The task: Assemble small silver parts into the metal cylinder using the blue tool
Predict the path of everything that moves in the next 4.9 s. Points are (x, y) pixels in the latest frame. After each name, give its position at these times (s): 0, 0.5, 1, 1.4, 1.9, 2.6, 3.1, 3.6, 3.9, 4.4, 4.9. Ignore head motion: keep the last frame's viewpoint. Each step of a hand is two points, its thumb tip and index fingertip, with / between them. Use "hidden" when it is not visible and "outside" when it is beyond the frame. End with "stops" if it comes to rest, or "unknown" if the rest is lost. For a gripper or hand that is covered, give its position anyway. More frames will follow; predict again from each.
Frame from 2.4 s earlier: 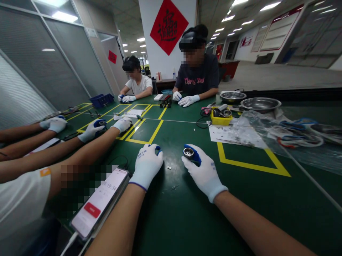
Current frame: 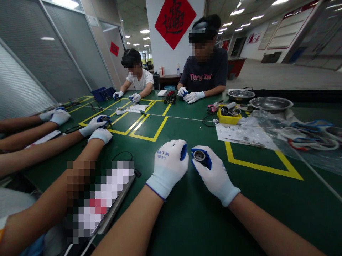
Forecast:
metal cylinder: (199, 156) (203, 157) (204, 159) (203, 164) stops
left hand: (184, 151)/(186, 147) (192, 154)/(195, 151) (197, 156)/(198, 153) (202, 167)/(204, 166) (200, 166)/(202, 172) (199, 166)/(202, 174) (199, 167)/(203, 167) (199, 169)/(201, 170) (199, 169)/(200, 168) (198, 167)/(203, 166) (197, 171)/(200, 170)
right hand: (193, 158)/(191, 151) (195, 157)/(195, 154) (193, 159)/(194, 158) (189, 163)/(190, 165) (187, 163)/(189, 163) (189, 162)/(192, 163) (189, 164)/(193, 164) (189, 163)/(194, 164) (189, 163)/(194, 164) (190, 163)/(195, 164) (187, 165)/(192, 166)

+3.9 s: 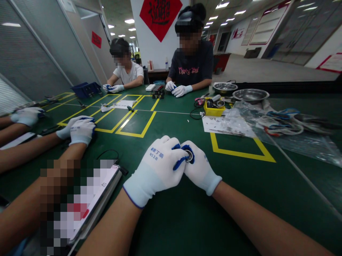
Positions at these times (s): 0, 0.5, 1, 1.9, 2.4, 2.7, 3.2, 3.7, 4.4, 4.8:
metal cylinder: (189, 156) (189, 156) (187, 157) (191, 152) (194, 148) (196, 147) (197, 147) (196, 147) (189, 154) (187, 155)
left hand: (185, 161)/(186, 161) (184, 160)/(189, 159) (183, 163)/(186, 162) (179, 147)/(181, 147) (180, 146)/(183, 146) (180, 148)/(183, 144) (181, 151)/(184, 143) (179, 151)/(183, 146) (181, 153)/(184, 152) (183, 156)/(183, 160)
right hand: (176, 156)/(180, 157) (177, 157)/(181, 157) (175, 159)/(179, 159) (177, 152)/(177, 150) (180, 146)/(181, 148) (180, 144)/(184, 148) (181, 143)/(186, 148) (180, 147)/(187, 152) (174, 157)/(177, 157) (174, 158)/(176, 160)

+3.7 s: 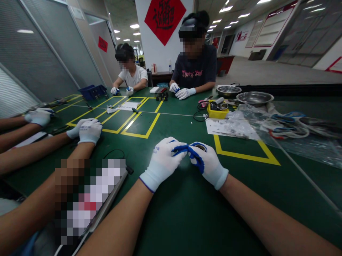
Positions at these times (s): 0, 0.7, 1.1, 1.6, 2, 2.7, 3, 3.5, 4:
metal cylinder: (200, 149) (192, 156) (191, 156) (191, 159) (190, 158) (189, 153) stops
left hand: (183, 152)/(187, 147) (185, 154)/(188, 153) (187, 157)/(186, 161) (189, 159)/(187, 164) (187, 158)/(188, 160) (159, 141)/(163, 136) (155, 153)/(154, 151) (154, 154)/(155, 153) (154, 148)/(153, 148)
right hand: (184, 148)/(191, 153) (178, 158)/(180, 159) (178, 159)/(180, 161) (177, 160)/(179, 160) (179, 159)/(179, 159) (180, 156)/(178, 148) (182, 154)/(180, 149) (180, 152)/(179, 149) (178, 154)/(178, 152)

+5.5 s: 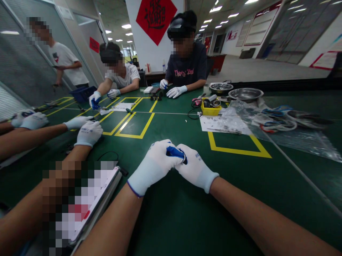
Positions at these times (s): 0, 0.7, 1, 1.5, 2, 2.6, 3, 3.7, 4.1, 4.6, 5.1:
metal cylinder: (183, 156) (183, 155) (183, 154) (185, 153) (186, 156) (184, 157) (185, 154) (193, 146) (193, 146) (185, 154) (184, 158)
left hand: (182, 159)/(177, 159) (179, 157)/(177, 156) (181, 156)/(178, 158) (182, 156)/(183, 160) (185, 162)/(189, 165) (183, 160)/(182, 162) (177, 149)/(177, 150) (176, 148)/(179, 143) (175, 149)/(180, 144) (180, 153)/(178, 153) (182, 160)/(182, 166)
right hand: (171, 159)/(175, 160) (172, 157)/(175, 158) (172, 157)/(175, 158) (173, 159)/(176, 159) (172, 159)/(176, 160) (173, 159)/(177, 160) (174, 155)/(176, 156) (178, 144)/(181, 147) (178, 144)/(183, 149) (172, 157)/(176, 158) (169, 162)/(173, 163)

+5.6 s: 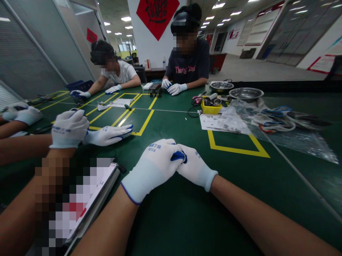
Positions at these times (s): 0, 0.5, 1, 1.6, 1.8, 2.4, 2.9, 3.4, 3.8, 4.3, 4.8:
metal cylinder: (183, 156) (182, 155) (183, 151) stops
left hand: (181, 158)/(184, 164) (180, 156)/(175, 153) (151, 136)/(143, 129) (147, 132)/(145, 134) (146, 133)/(149, 141) (142, 126)/(154, 132) (151, 125)/(164, 138) (156, 125)/(168, 136) (156, 158)/(157, 153) (156, 152)/(156, 149) (174, 149)/(174, 145)
right hand: (168, 161)/(169, 159) (169, 159)/(171, 160) (171, 153)/(174, 154) (171, 151)/(174, 153) stops

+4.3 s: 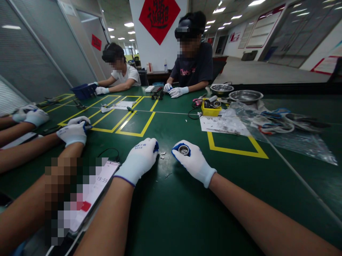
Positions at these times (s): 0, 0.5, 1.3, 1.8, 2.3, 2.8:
left hand: (156, 152)/(157, 150) (173, 149)/(174, 146) (177, 150)/(174, 148) (182, 153)/(175, 154) (181, 152)/(178, 158) (181, 151)/(187, 152)

